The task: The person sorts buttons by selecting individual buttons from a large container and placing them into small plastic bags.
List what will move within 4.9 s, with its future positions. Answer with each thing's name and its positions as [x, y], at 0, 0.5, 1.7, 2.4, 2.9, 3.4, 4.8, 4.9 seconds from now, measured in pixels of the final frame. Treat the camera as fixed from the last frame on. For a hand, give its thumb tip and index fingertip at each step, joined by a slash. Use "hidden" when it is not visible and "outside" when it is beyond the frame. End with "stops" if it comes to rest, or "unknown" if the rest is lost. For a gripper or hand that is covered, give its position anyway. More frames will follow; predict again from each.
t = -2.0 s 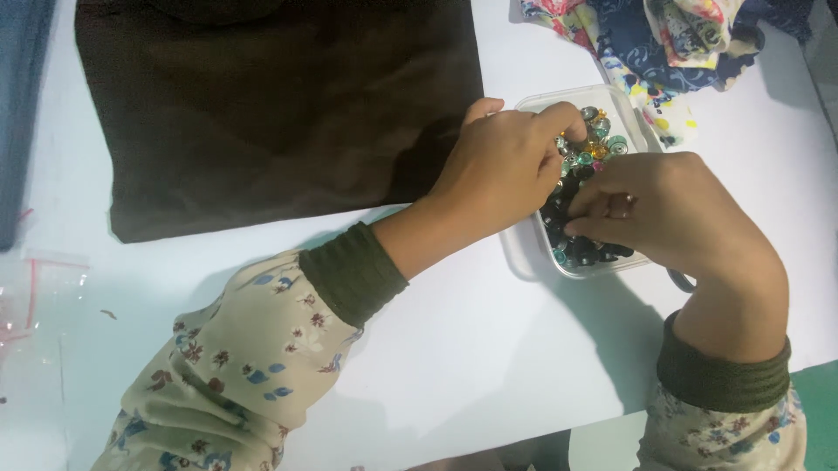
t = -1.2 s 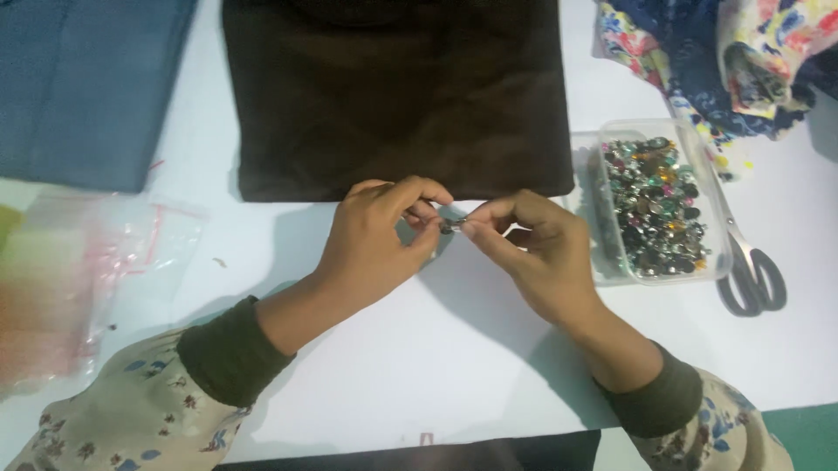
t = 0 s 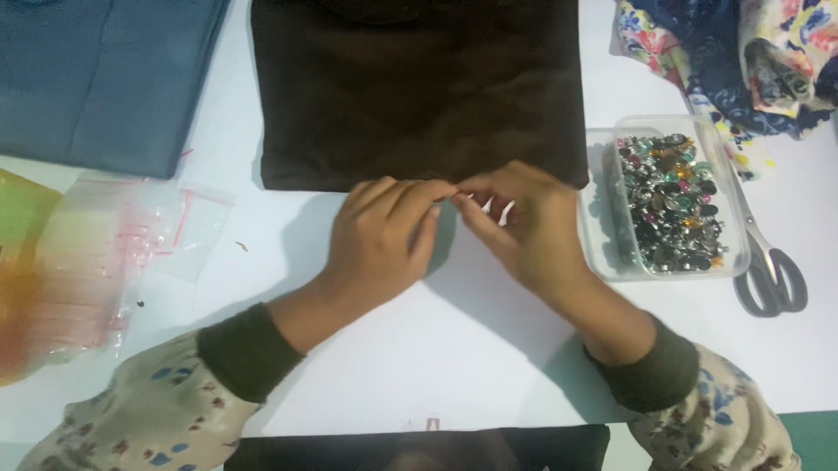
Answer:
round dark metallic button: hidden hidden hidden hidden hidden [688, 199] [408, 227] [408, 228]
left hand: [435, 208]/[451, 190] [644, 208]/[658, 198] [625, 170]/[652, 159] [638, 217]/[623, 206] [640, 197]/[636, 207] [649, 197]/[637, 200] [382, 236]/[375, 239] [380, 234]/[372, 236]
right hand: [454, 199]/[455, 192] [698, 186]/[691, 169] [644, 201]/[641, 183] [659, 199]/[650, 186] [709, 191]/[716, 189] [706, 208]/[693, 190] [413, 225]/[407, 220] [414, 227]/[407, 221]

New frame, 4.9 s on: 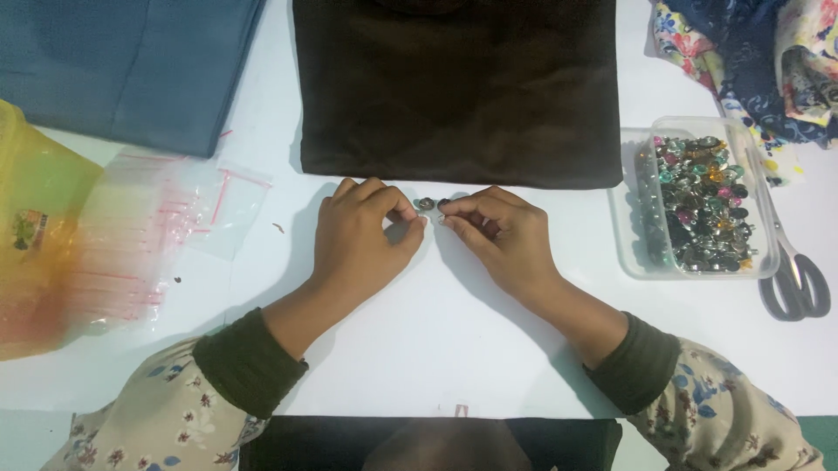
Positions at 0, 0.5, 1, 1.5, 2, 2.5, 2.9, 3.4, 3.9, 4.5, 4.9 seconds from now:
round dark metallic button: hidden hidden hidden hidden hidden hidden hidden hidden hidden [717, 181] [547, 200]
left hand: [415, 222]/[408, 223] [477, 226]/[480, 214] [674, 157]/[699, 148] [660, 181]/[672, 186] [677, 166]/[696, 173] [670, 198]/[686, 195] [684, 180]/[696, 178] [702, 186]/[716, 166] [663, 196]/[727, 161] [689, 179]/[762, 145] [512, 202]/[546, 176]
right hand: [451, 216]/[445, 210] [485, 206]/[485, 196] [728, 143]/[714, 132] [712, 252]/[688, 194] [736, 196]/[720, 168] [752, 190]/[742, 171] [718, 217]/[704, 190] [727, 206]/[714, 188] [716, 208]/[707, 193] [722, 181]/[726, 173] [555, 204]/[556, 194]

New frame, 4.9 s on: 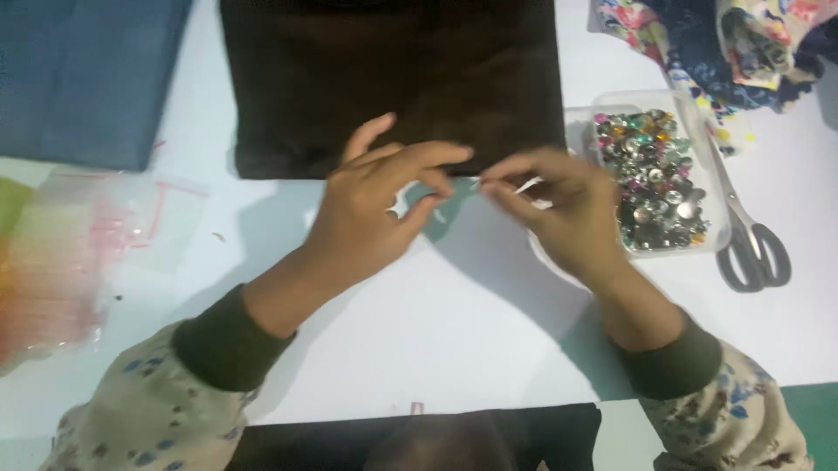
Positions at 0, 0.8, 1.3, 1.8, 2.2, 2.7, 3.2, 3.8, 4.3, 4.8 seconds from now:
round dark metallic button: [481, 183] [384, 225] hidden hidden hidden hidden hidden hidden hidden [392, 221]
round dark metallic button: hidden hidden hidden hidden hidden hidden hidden hidden [444, 176] [376, 236]
round dark metallic button: hidden hidden hidden hidden hidden hidden hidden hidden [492, 191] [392, 238]
left hand: [441, 187]/[462, 157] [349, 228]/[357, 220] [452, 215]/[471, 204] [629, 137]/[658, 134] [615, 139]/[627, 148] [595, 137]/[654, 105] [610, 137]/[662, 91] [629, 122]/[690, 69] [448, 162]/[456, 108] [361, 237]/[361, 199]
right hand: [489, 186]/[488, 176] [384, 223]/[379, 219] [473, 176]/[472, 153] [671, 181]/[656, 157] [667, 175]/[651, 157] [674, 154]/[659, 139] [623, 166]/[633, 140] [636, 147]/[652, 142] [494, 197]/[502, 195] [393, 242]/[394, 239]

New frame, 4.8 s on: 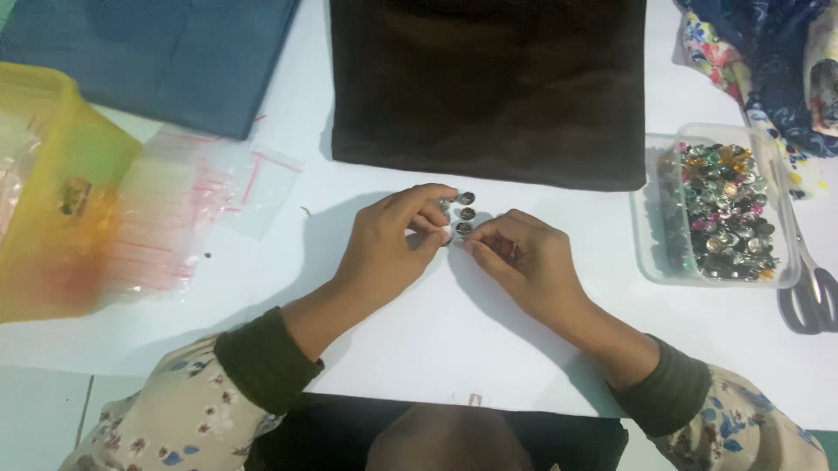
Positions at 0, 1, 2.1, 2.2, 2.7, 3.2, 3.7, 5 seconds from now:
small clear zip bag: [266, 191] [262, 206] [283, 194] [315, 173] [478, 127] [473, 187] [450, 197] [433, 221]
left hand: [441, 236]/[452, 200] [236, 247]/[219, 187] [266, 242]/[246, 215] [300, 244]/[288, 220] [417, 120]/[426, 121] [472, 186]/[471, 172] [460, 193]/[447, 184] [452, 252]/[456, 173]
right hand: [471, 245]/[471, 242] [267, 249]/[247, 202] [270, 199]/[263, 185] [305, 189]/[302, 177] [475, 174]/[477, 159] [482, 188]/[492, 166] [470, 195]/[484, 156] [446, 232]/[440, 224]

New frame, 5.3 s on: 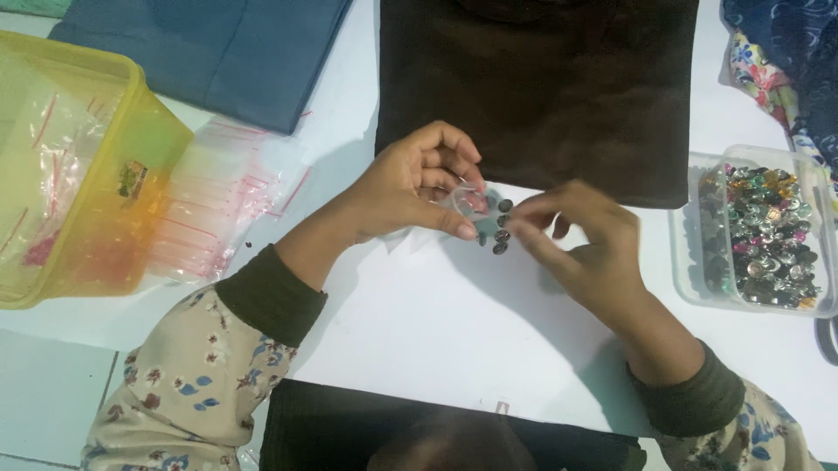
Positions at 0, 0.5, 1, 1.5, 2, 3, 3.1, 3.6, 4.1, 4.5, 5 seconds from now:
small clear zip bag: [456, 216] [445, 220] [474, 241] [457, 217] [456, 218] [455, 205] [455, 206] [460, 210] stops
left hand: [474, 242]/[476, 156] [471, 249]/[473, 167] [490, 275]/[497, 191] [482, 247]/[478, 164] [483, 249]/[479, 167] [484, 230]/[473, 156] [485, 231]/[474, 157] [487, 237]/[478, 161] [488, 234]/[477, 156] [489, 235]/[478, 161] [488, 238]/[478, 163]
right hand: [507, 228]/[511, 212] [498, 261]/[492, 248] [498, 241]/[497, 230] [504, 240]/[500, 229] [506, 247]/[502, 235] [482, 244]/[476, 235] [479, 251]/[471, 239] [512, 214]/[511, 214] [522, 214]/[514, 207] [510, 232]/[506, 223] [522, 213]/[521, 207]

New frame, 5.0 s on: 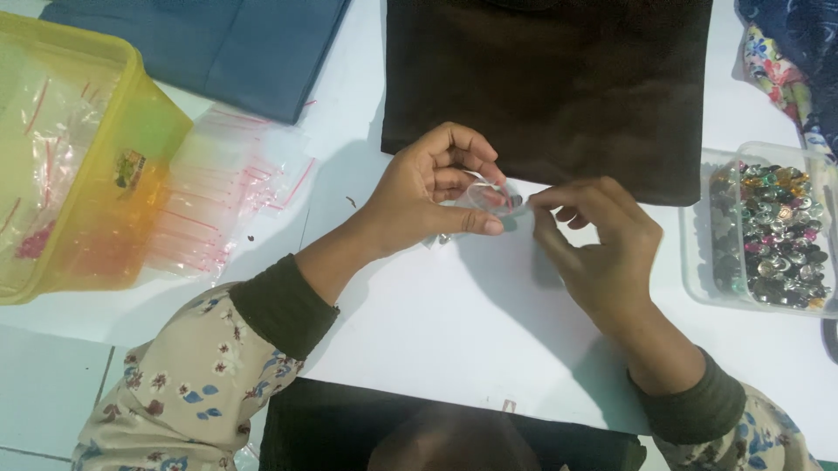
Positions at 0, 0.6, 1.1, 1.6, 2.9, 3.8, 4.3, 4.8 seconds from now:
small clear zip bag: [475, 207] [476, 207] [475, 207] [485, 217] [474, 201] [465, 193] [485, 209] [470, 192]
left hand: [501, 233]/[491, 156] [502, 234]/[492, 157] [500, 236]/[491, 158] [509, 249]/[503, 170] [499, 224]/[484, 147] [492, 210]/[475, 139] [513, 239]/[499, 158] [497, 208]/[477, 139]
right hand: [533, 207]/[533, 202] [542, 191]/[541, 176] [526, 210]/[524, 200] [520, 210]/[520, 201] [532, 194]/[533, 182] [495, 218]/[493, 212] [538, 199]/[539, 193] [505, 212]/[497, 201]

